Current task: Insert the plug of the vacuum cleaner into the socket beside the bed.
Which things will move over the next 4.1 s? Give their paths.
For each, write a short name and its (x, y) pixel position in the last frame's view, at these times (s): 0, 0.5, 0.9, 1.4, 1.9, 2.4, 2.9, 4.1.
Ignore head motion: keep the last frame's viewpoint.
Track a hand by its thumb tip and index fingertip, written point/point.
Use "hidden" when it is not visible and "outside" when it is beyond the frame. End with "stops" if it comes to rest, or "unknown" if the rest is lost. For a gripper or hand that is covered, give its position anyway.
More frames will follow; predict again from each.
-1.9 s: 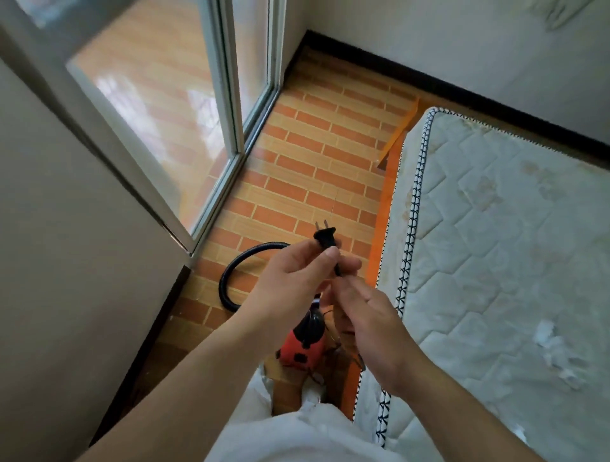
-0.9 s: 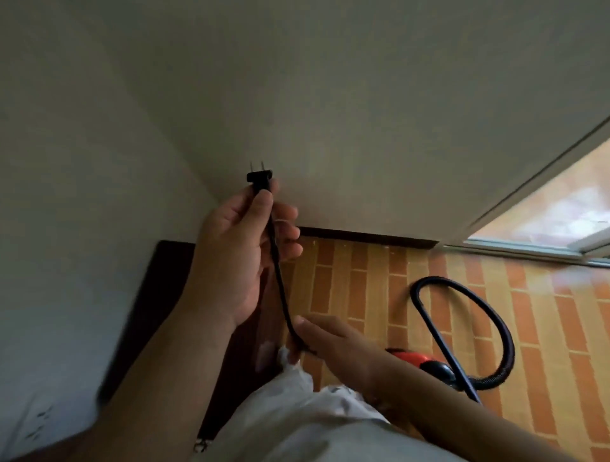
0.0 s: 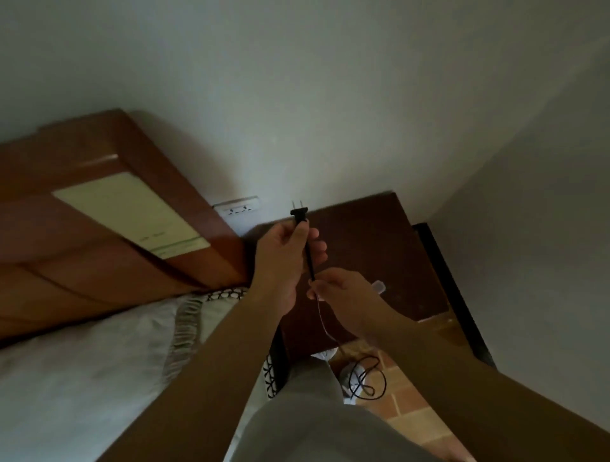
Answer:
black power cord with plug: (300, 215) (256, 225) (249, 218) (246, 215) (246, 213) (245, 212) (246, 210) (413, 403)
left hand: (305, 227)/(311, 228) (261, 233)/(268, 230) (252, 225)/(260, 223) (247, 221)/(256, 220) (248, 217)/(258, 219) (247, 214)/(256, 214) (246, 210)/(254, 213) (400, 393)/(401, 389)
right hand: (316, 284)/(311, 297) (313, 267)/(307, 272) (284, 224)/(280, 228) (270, 208)/(266, 213) (262, 220)/(259, 225) (274, 220)/(270, 224) (282, 215)/(279, 219) outside

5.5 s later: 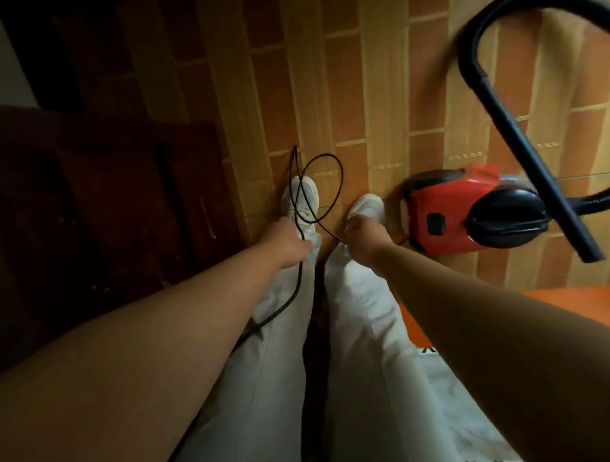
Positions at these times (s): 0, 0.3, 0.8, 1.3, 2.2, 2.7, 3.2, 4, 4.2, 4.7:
black power cord with plug: (307, 195) (305, 189) (349, 120) (348, 150) (365, 185) stops
red canister vacuum cleaner: (472, 211) (472, 211) (472, 211) (472, 211) (472, 211) (472, 211) (476, 180) (498, 146) (507, 152) (507, 152)
black suction tube with hose: (534, 167) (534, 167) (534, 167) (534, 167) (534, 167) (534, 167) (534, 167) (534, 167) (534, 167) (517, 89)
left hand: (312, 239)/(293, 230) (303, 235)/(310, 233) (263, 171)/(264, 180) (229, 168)/(228, 165) (335, 137)/(356, 76) (444, 219)/(462, 185) (456, 199)/(479, 156) (516, 130)/(539, 86) (602, 112)/outside outside
right hand: (348, 233)/(346, 229) (314, 220)/(321, 217) (372, 156)/(371, 169) (423, 148)/(415, 157) (421, 146)/(420, 146) (537, 214)/(519, 235) (543, 178)/(528, 188) (598, 136)/(558, 164) outside/(593, 175) outside

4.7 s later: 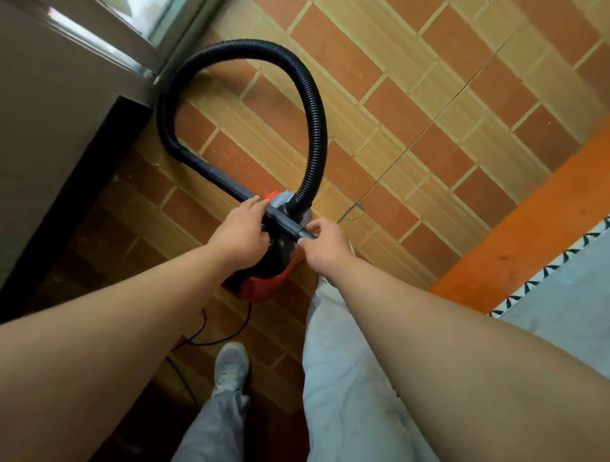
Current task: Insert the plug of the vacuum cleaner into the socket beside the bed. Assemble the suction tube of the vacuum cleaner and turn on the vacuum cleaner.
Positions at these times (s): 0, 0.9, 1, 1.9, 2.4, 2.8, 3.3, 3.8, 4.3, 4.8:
black suction tube with hose: (246, 196) (221, 113) (142, 63) hidden hidden hidden hidden hidden hidden hidden
left hand: (263, 231)/(264, 194) (208, 113)/(189, 70) (65, 27)/outside unknown
right hand: (302, 239)/(306, 228) (118, 36)/outside unknown

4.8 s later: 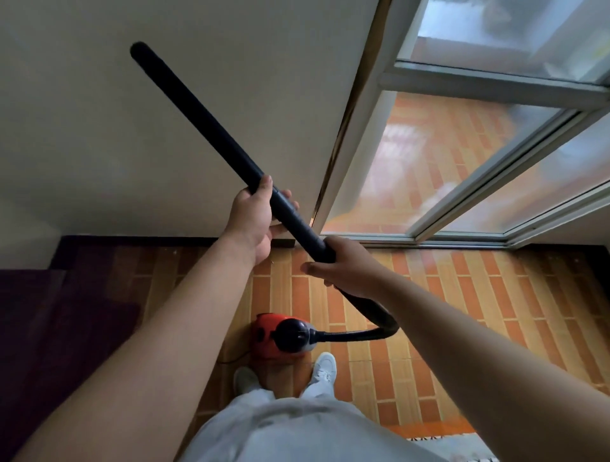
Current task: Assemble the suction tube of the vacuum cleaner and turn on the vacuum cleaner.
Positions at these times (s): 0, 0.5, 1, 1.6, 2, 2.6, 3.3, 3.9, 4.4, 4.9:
black suction tube with hose: (250, 173) (242, 191) (280, 203) (290, 209) (241, 246) (255, 284) (281, 305) (286, 296) (275, 305) (275, 318)
left hand: (267, 179)/(274, 185) (260, 194)/(267, 203) (299, 204)/(299, 211) (314, 214)/(313, 220) (270, 255)/(276, 259) (272, 334)/(255, 314) (296, 339)/(293, 320) (292, 345)/(272, 330) (289, 340)/(266, 341) (287, 330)/(269, 330)
right hand: (302, 267)/(313, 257) (304, 266)/(312, 257) (345, 267)/(346, 256) (341, 264)/(343, 256) (290, 275)/(300, 272) (288, 292)/(299, 285) (306, 308)/(316, 303) (313, 304)/(320, 298) (299, 325)/(304, 321) (306, 322)/(307, 320)

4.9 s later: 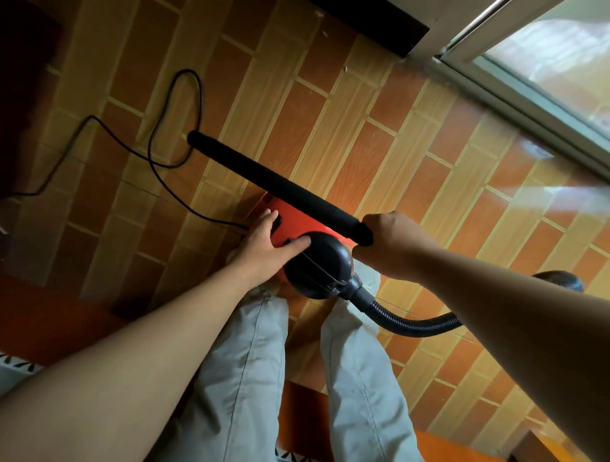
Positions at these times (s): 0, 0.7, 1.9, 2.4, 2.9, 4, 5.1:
red canister vacuum cleaner: (303, 250) (303, 250) (303, 250) (303, 250) (303, 250) (288, 242) (156, 223)
black suction tube with hose: (295, 198) (265, 125) (323, 219) (335, 228) (345, 224) (364, 206) (257, 123)
left hand: (309, 237)/(276, 209) (326, 134)/(315, 134) (316, 255)/(285, 213) (310, 265)/(282, 224) (314, 260)/(283, 222) (300, 273)/(289, 263) (137, 250)/(126, 242)
right hand: (359, 247)/(366, 243) (356, 150)/(373, 122) (339, 257)/(350, 258) (338, 263)/(346, 262) (340, 254)/(353, 259) (354, 233)/(378, 241) (239, 149)/(276, 154)

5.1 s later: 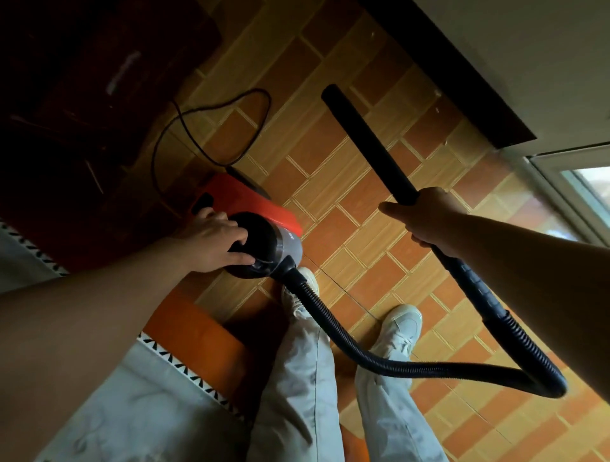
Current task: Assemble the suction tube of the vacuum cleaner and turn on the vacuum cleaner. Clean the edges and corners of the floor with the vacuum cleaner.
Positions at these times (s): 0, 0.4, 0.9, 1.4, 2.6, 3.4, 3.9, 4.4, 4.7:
red canister vacuum cleaner: (245, 227) (232, 229) (224, 235) stops
black suction tube with hose: (400, 188) (400, 179) (436, 177) (526, 184) (508, 225) (506, 215) (529, 219) (546, 232) (542, 248)
left hand: (255, 256)/(241, 245) (229, 254)/(217, 244) (382, 223)/(363, 203) (566, 235)/(538, 240) (520, 236)/(499, 229) (513, 228)/(491, 212) (537, 236)/(513, 221) (551, 247)/(529, 230) (550, 264)/(531, 247)
right hand: (381, 204)/(402, 214) (373, 189)/(391, 199) (409, 175)/(419, 192) (504, 188)/(508, 196) (521, 249)/(515, 266) (516, 234)/(517, 247) (539, 242)/(538, 256) (552, 252)/(549, 267) (546, 272)/(545, 283)

